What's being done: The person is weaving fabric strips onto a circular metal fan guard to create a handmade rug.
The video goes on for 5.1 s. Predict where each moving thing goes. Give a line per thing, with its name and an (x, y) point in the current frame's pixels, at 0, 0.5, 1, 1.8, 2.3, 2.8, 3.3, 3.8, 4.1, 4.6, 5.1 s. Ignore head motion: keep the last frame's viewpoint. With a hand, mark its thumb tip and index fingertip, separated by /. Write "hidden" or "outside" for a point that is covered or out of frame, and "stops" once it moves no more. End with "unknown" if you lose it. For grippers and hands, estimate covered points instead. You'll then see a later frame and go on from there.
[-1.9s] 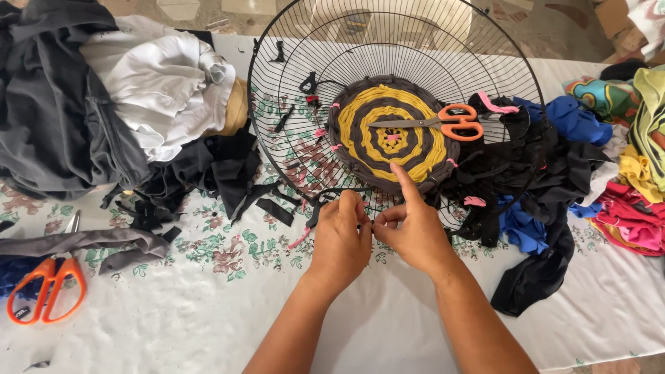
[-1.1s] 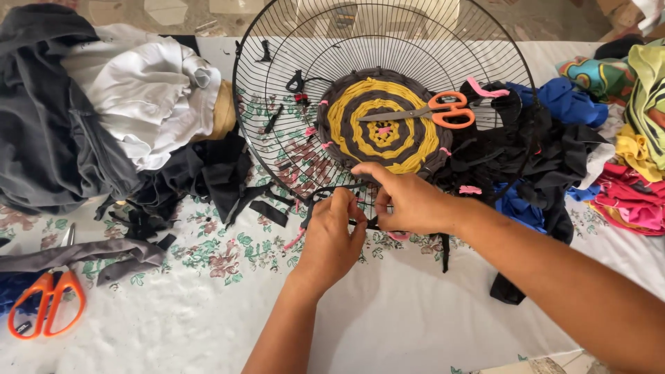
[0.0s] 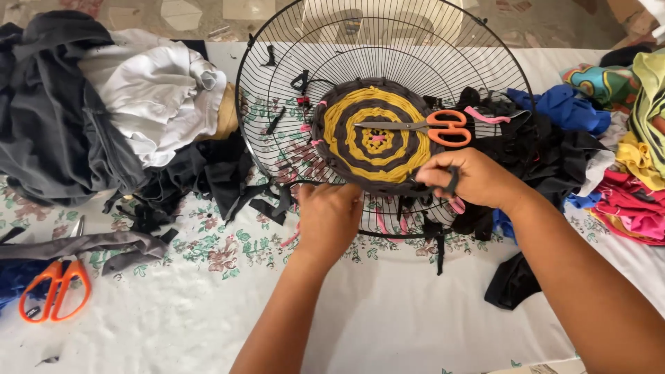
orange-handled scissors: (424, 127) (424, 127) (415, 124) (441, 123) (470, 174) (436, 177) (437, 161) (395, 152) (380, 166) (418, 148) (412, 152)
long black fabric strip: (384, 189) (397, 182) (379, 173) (369, 161) (373, 162) (382, 171) (380, 177) (376, 210) (374, 225) (329, 178) (332, 169)
wire fan guard with woven rug: (377, 136) (377, 136) (377, 136) (377, 136) (377, 136) (377, 136) (377, 136) (377, 136) (377, 136) (375, 128) (377, 122)
left hand: (359, 201)/(356, 202) (391, 161)/(396, 169) (379, 167)/(390, 156) (375, 176)/(376, 140) (379, 172)/(376, 134) (392, 178)/(399, 148) (381, 191)/(387, 182) (369, 205)/(381, 209) (375, 220)/(386, 226) (384, 174)/(387, 177) (393, 175)/(390, 167)
right hand: (422, 175)/(421, 183) (422, 185)/(411, 183) (452, 130)/(431, 115) (454, 144)/(449, 130) (488, 201)/(452, 181) (456, 202)/(418, 185) (449, 187)/(424, 178) (383, 174)/(388, 169) (375, 178)/(377, 171) (399, 171)/(405, 154) (402, 182)/(402, 162)

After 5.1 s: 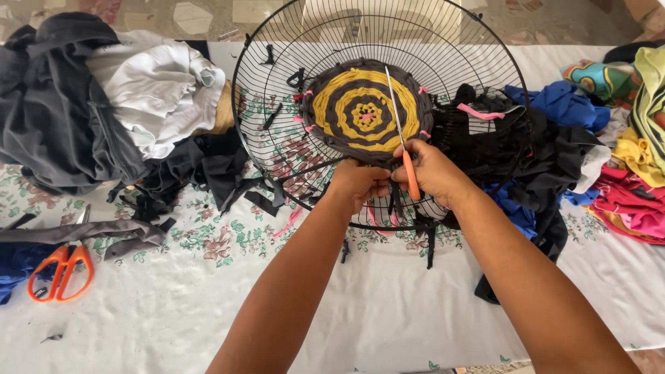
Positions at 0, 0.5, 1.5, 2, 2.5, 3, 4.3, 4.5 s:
orange-handled scissors: (403, 145) (417, 133) (425, 137) (445, 136) (494, 158) (504, 159) (501, 176) (493, 179)
dark gray fabric strip end: (395, 195) (407, 180) (416, 169) (411, 155) (385, 134) (387, 134) (402, 146) (404, 149)
left hand: (386, 170)/(384, 162) (400, 167)/(402, 165) (412, 163)/(410, 162) (414, 160)/(413, 145) (397, 140)/(384, 119) (396, 138)/(385, 123) (420, 159)/(405, 133) (424, 163)/(409, 137)
right hand: (394, 176)/(395, 157) (402, 160)/(406, 143) (419, 167)/(417, 147) (433, 161)/(436, 149) (497, 188)/(478, 170) (513, 183)/(490, 167) (508, 204)/(478, 184) (494, 201)/(473, 191)

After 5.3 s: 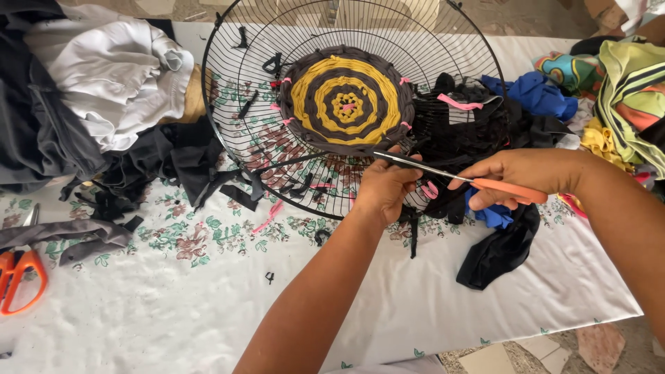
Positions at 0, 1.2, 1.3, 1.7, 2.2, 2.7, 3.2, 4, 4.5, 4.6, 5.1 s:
orange-handled scissors: (465, 180) (457, 181) (458, 180) (473, 166) (379, 102) stops
long black fabric strip: (317, 155) (315, 160) (315, 159) (306, 156) (304, 151) (350, 153) (352, 150) (355, 157) (351, 156) (348, 157) (347, 160)
dark gray fabric strip end: (391, 157) (387, 169) (386, 168) (362, 150) hidden hidden hidden hidden hidden hidden hidden
left hand: (416, 171)/(398, 148) (420, 178)/(410, 161) (414, 174)/(404, 160) (351, 144)/(356, 144) (360, 158)/(350, 144) (350, 159)/(343, 148) (346, 147)/(348, 148) (345, 145)/(348, 148) (347, 144)/(347, 147) (347, 143)/(346, 148) (341, 148)/(341, 148)
right hand: (466, 207)/(450, 191) (447, 207)/(444, 199) (447, 203)/(443, 197) (476, 200)/(460, 176) (386, 125)/(389, 111) (367, 157)/(363, 145) (365, 154)/(364, 147) (368, 163)/(367, 167) (359, 159)/(357, 148) (355, 161)/(354, 150) (355, 156)/(354, 149)

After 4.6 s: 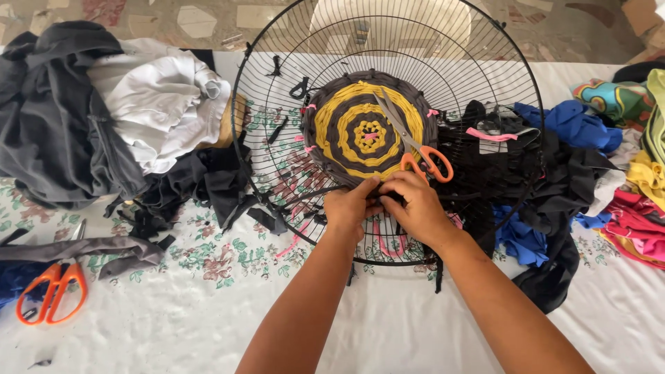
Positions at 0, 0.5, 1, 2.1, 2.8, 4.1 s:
left hand: (376, 179)/(375, 183) (369, 183)/(369, 183) (369, 184)/(359, 179) (369, 182)/(370, 185) (365, 183)/(368, 189) (372, 195)/(373, 190)
right hand: (384, 199)/(383, 188) (384, 193)/(383, 186) stops

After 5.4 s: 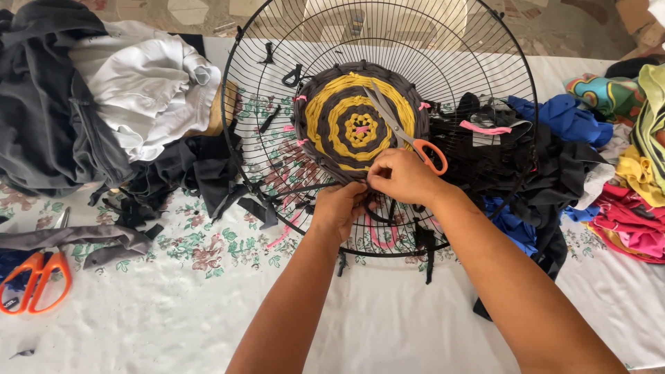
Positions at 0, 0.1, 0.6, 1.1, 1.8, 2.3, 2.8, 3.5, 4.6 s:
long black fabric strip: (369, 193) (370, 193) (369, 194) (371, 193) (368, 191) (364, 215) (364, 201) (363, 187) (362, 183)
left hand: (362, 185)/(367, 184) (362, 187)/(366, 185) (362, 184)/(367, 185) (363, 187)/(367, 185) (359, 179)/(366, 183) (363, 176)/(363, 186) (359, 190)/(354, 194) (368, 194)/(369, 189) (364, 189)/(364, 189)
right hand: (371, 181)/(371, 181) (368, 180)/(371, 179) (369, 178)/(373, 176) (371, 183)/(372, 181) (372, 178)/(368, 174) (371, 231)/(361, 215) (369, 217)/(369, 208) (370, 184)/(366, 178) (369, 184)/(365, 180)

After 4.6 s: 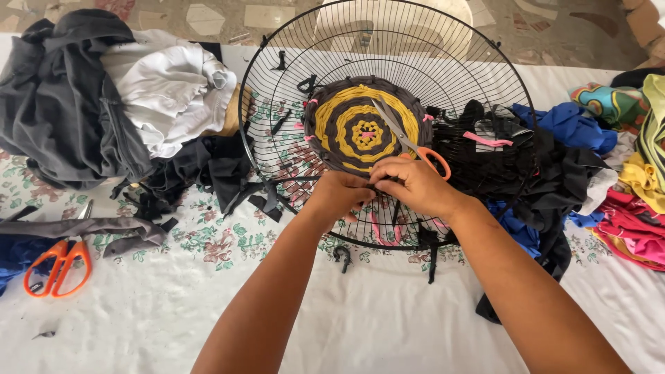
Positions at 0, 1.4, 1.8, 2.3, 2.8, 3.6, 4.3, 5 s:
left hand: (372, 192)/(372, 192) (368, 178)/(373, 184) (364, 187)/(361, 186) (343, 196)/(344, 190) (365, 191)/(375, 193) (366, 185)/(365, 186) (367, 182)/(360, 184) (369, 184)/(371, 190)
right hand: (377, 187)/(374, 184) (376, 194)/(376, 181) (382, 199)/(389, 199) (402, 198)/(409, 200) (371, 188)/(373, 184) (371, 166)/(371, 170) (374, 188)/(362, 158) (374, 191)/(378, 189)

